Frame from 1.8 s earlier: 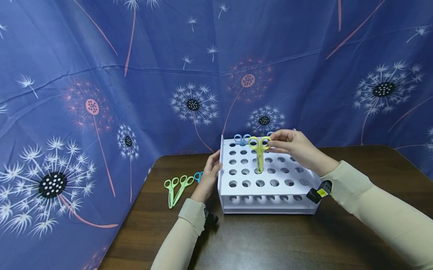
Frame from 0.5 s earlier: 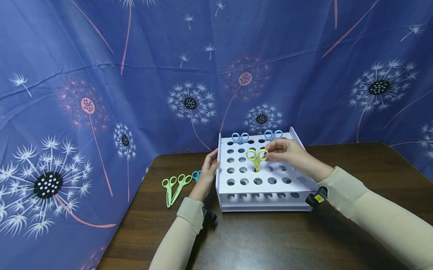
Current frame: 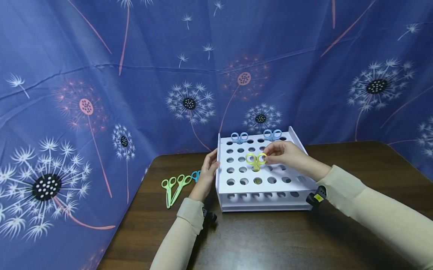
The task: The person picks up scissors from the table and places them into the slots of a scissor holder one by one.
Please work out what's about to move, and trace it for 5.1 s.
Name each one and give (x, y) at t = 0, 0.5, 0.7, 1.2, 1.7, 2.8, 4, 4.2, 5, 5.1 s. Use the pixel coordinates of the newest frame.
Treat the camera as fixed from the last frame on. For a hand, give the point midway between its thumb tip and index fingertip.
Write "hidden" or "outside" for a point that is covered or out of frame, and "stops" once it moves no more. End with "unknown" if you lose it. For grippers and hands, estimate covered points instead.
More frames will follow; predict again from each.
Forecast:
right hand: (270, 158) (270, 159) (270, 161) (269, 162) (270, 157) (306, 146) (325, 156) (326, 157) (326, 166) (326, 167)

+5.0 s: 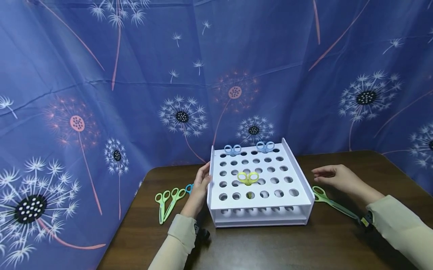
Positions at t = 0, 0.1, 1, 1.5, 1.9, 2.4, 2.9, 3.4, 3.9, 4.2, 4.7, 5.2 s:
light green scissors: (327, 201) (327, 201) (327, 201) (327, 199) (326, 200) (326, 199) (327, 198) (327, 194) (327, 184) (329, 181) (329, 172) (329, 168)
right hand: (320, 177) (319, 178) (322, 190) (326, 189) (327, 189) (329, 188) (331, 185) (333, 181) (337, 170) (339, 167) (341, 161) (342, 156)

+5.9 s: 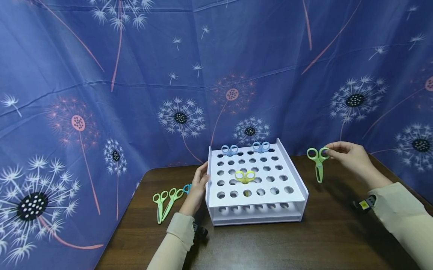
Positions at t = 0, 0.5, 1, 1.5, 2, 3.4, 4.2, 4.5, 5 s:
light green scissors: (319, 163) (314, 158) (309, 158) (306, 152) (300, 149) (276, 143) (263, 144) (264, 145) (266, 150)
right hand: (330, 150) (324, 145) (318, 142) (315, 136) (311, 133) (282, 126) (273, 130) (273, 132) (274, 136)

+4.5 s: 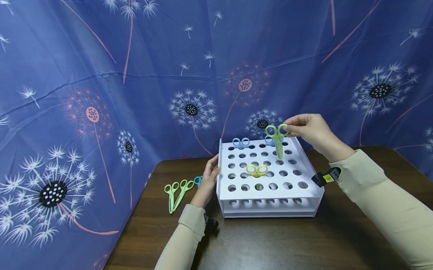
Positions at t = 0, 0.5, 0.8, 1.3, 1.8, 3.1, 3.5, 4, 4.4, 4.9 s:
light green scissors: (278, 140) (279, 144) (281, 145) (282, 151) (282, 155) (281, 159) stops
right hand: (288, 126) (289, 130) (293, 132) (297, 141) (297, 147) (296, 155) (296, 156) (296, 156) (297, 156) (298, 152)

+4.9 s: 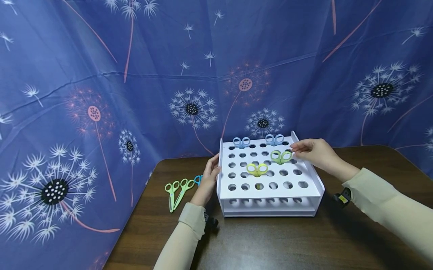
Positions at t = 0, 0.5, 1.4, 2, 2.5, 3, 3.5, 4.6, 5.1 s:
left hand: (224, 161) (224, 161) (224, 161) (224, 161) (224, 161) (224, 161) (224, 161) (213, 163) (198, 167)
right hand: (298, 152) (301, 148) (308, 147) (314, 149) (314, 151) (313, 153) stops

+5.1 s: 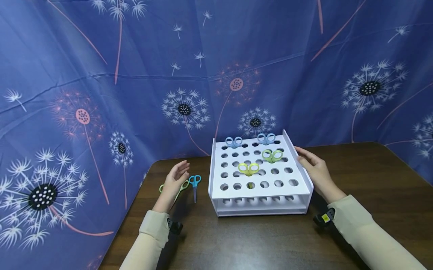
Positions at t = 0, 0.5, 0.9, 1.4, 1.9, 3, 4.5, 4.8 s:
left hand: (191, 167) (185, 169) (178, 172) (172, 176) (169, 180) (166, 186) (160, 192) (158, 192)

